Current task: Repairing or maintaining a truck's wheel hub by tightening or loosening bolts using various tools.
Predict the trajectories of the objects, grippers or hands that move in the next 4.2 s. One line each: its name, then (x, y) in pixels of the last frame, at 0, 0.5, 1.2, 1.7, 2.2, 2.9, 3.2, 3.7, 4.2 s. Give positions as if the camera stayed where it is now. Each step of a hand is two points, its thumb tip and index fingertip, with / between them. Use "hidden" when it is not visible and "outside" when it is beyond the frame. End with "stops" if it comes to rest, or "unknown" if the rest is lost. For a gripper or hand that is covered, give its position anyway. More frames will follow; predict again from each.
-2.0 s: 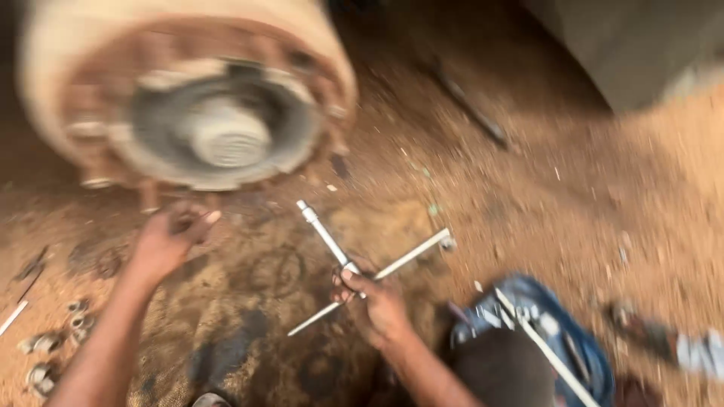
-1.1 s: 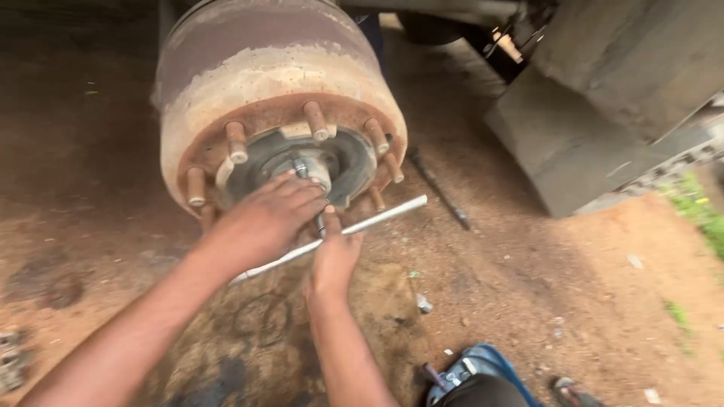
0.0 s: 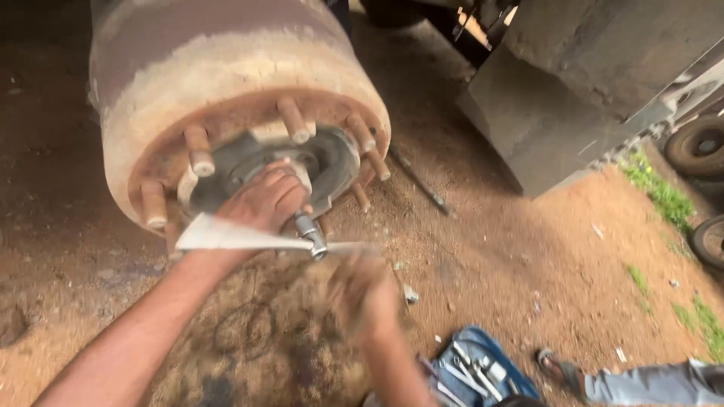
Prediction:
chrome T-handle socket wrench: (313, 239) (317, 245) (326, 239) (326, 241) (319, 242) (313, 241) (333, 239) (328, 248) (328, 254)
left hand: (307, 203)/(300, 195) (307, 204)/(306, 199) (308, 213)/(320, 203) (311, 202)/(318, 192) (312, 202)/(314, 191) (323, 212)/(329, 198) (318, 209)/(323, 201) (313, 208)/(323, 199) (313, 205)/(324, 198)
right hand: (343, 272)/(340, 278) (343, 260)/(327, 259) (368, 264)/(359, 242) (309, 320)/(324, 256) (334, 288)/(310, 251) (321, 246)/(303, 222) (338, 291)/(326, 273) (350, 290)/(335, 270) (357, 287)/(343, 269)

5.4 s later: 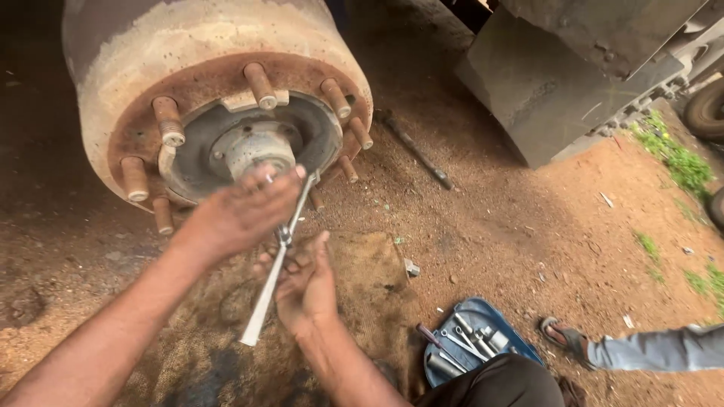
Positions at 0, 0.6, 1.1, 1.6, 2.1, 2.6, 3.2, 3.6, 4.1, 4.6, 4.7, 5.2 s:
chrome T-handle socket wrench: (284, 234) (357, 279) (346, 288) (340, 299) (355, 296) (272, 277) (223, 210) (215, 212) (202, 206) (229, 219) (223, 210) (218, 226)
left hand: (236, 198)/(291, 197) (353, 257)/(355, 228) (314, 222)/(324, 225) (322, 272)/(319, 283) (206, 284)/(198, 278) (115, 241)/(114, 244) outside (237, 259)/(239, 235) (139, 230)/(233, 206) (189, 292)/(175, 247) (209, 280)/(197, 272) (173, 238)/(277, 225)
right hand: (322, 229)/(290, 250) (369, 262)/(359, 269) (359, 273)/(354, 282) (343, 286)/(337, 293) (363, 289)/(346, 286) (269, 271)/(256, 248) (214, 212)/(212, 184) (202, 274)/(184, 255) (248, 262)/(222, 241) (238, 248)/(212, 227) (225, 245)/(200, 222) (264, 277)/(231, 266)

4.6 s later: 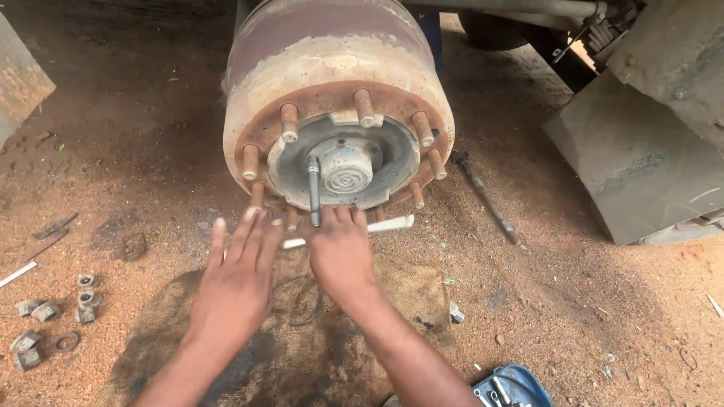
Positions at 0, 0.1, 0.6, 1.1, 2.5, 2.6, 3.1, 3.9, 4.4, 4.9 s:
chrome T-handle socket wrench: (316, 220) (313, 212) (307, 224) (319, 221) (309, 243) (296, 247) (320, 239) (304, 230) (326, 223) (307, 207)
left hand: (275, 271)/(274, 233) (287, 267)/(279, 258) (277, 225)/(355, 233) (294, 280)/(291, 245) (332, 251)/(344, 242) (318, 235)/(350, 233) (325, 318)/(324, 282) (225, 217)/(307, 203) (310, 269)/(296, 237) (306, 212)/(365, 216)
right hand: (317, 245)/(302, 224) (311, 241)/(297, 218) (330, 277)/(305, 261) (308, 237)/(304, 222) (300, 301)/(294, 291) (345, 291)/(331, 299) (306, 243)/(308, 218) (349, 253)/(307, 235) (313, 237)/(306, 213) (329, 275)/(301, 262)

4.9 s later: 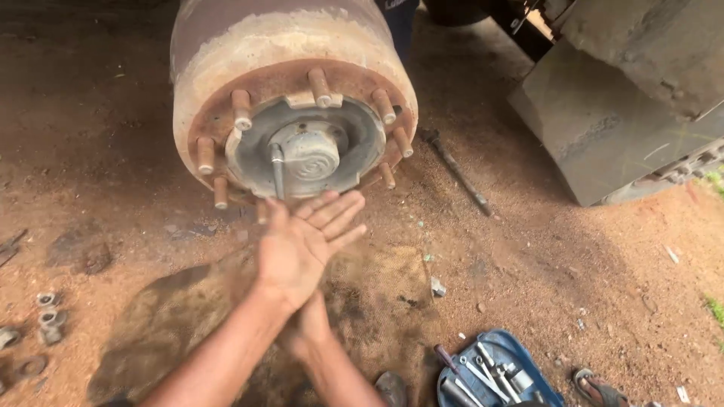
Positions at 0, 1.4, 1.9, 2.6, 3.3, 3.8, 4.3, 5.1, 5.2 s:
chrome T-handle socket wrench: (279, 194) (348, 368) (349, 355) (355, 364) (353, 366) (351, 371) (354, 362) (310, 239) (310, 233)
left hand: (276, 198)/(336, 198) (301, 134)/(289, 145) (286, 134)/(272, 146) (289, 135)/(285, 144) (288, 179)/(286, 178) (408, 284)/(408, 280) (291, 278)/(283, 269) (210, 268)/(193, 254) (208, 268)/(188, 252)
right hand: (308, 261)/(281, 251) (354, 396)/(344, 357) (345, 379)/(338, 353) (351, 388)/(342, 365) (347, 389)/(338, 369) (356, 403)/(345, 397) (358, 384)/(352, 380) (305, 224)/(299, 217) (309, 217)/(304, 208)

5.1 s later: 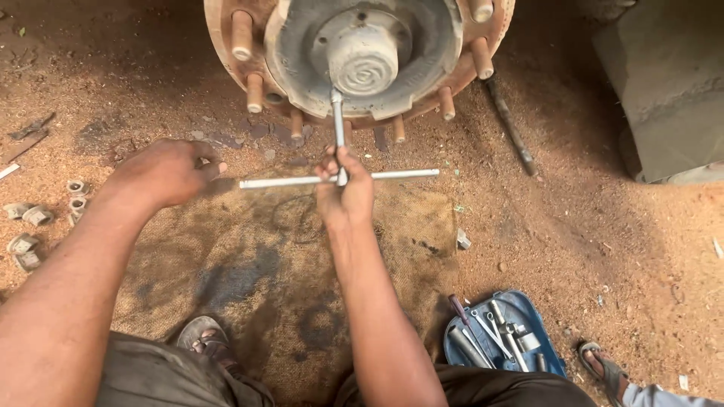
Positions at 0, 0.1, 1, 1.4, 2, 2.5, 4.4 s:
chrome T-handle socket wrench: (342, 170) (343, 163) (341, 159) (342, 165) (332, 160) (340, 143) (305, 146)
left hand: (232, 182)/(213, 165) (230, 183)/(208, 162) (163, 85)/(184, 103) (191, 92)/(201, 108) (158, 85)/(176, 101) (171, 89)/(173, 77) (340, 150)/(364, 152)
right hand: (339, 151)/(333, 142) (345, 144)/(340, 133) (330, 153)/(338, 126) (336, 153)/(332, 132) (343, 144)/(345, 128) (335, 137)/(343, 112) (338, 204)/(330, 208)

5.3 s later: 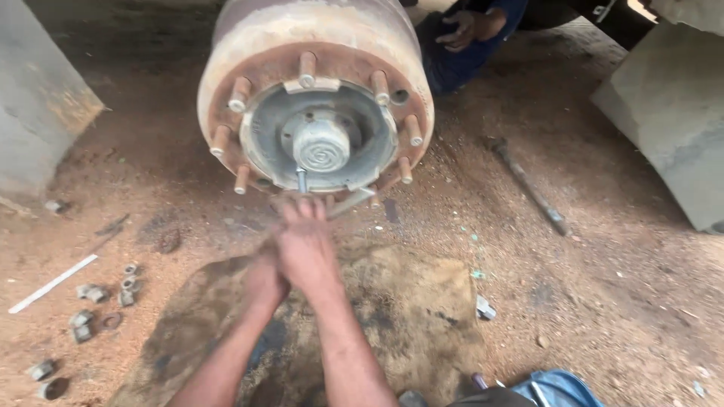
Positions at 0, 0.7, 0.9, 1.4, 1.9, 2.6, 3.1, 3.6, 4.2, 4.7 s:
chrome T-handle socket wrench: (305, 209) (302, 236) (304, 206) (301, 241) (320, 241) (322, 235) (324, 231) (320, 239) stops
left hand: (286, 254)/(282, 244) (169, 217)/(201, 188) (241, 227)/(229, 191) (254, 176)/(257, 171) (279, 159)/(285, 161) (276, 159)/(286, 160) (277, 162)/(286, 163) (271, 165)/(281, 166) (268, 170)/(271, 170) (268, 164)/(275, 165)
right hand: (282, 238)/(266, 219) (320, 229)/(318, 215) (300, 223)/(310, 190) (293, 244)/(289, 225) (315, 243)/(315, 227) (331, 226)/(321, 199) (316, 235)/(329, 204) (328, 229)/(321, 204) (317, 228)/(321, 207) (321, 225)/(320, 201)

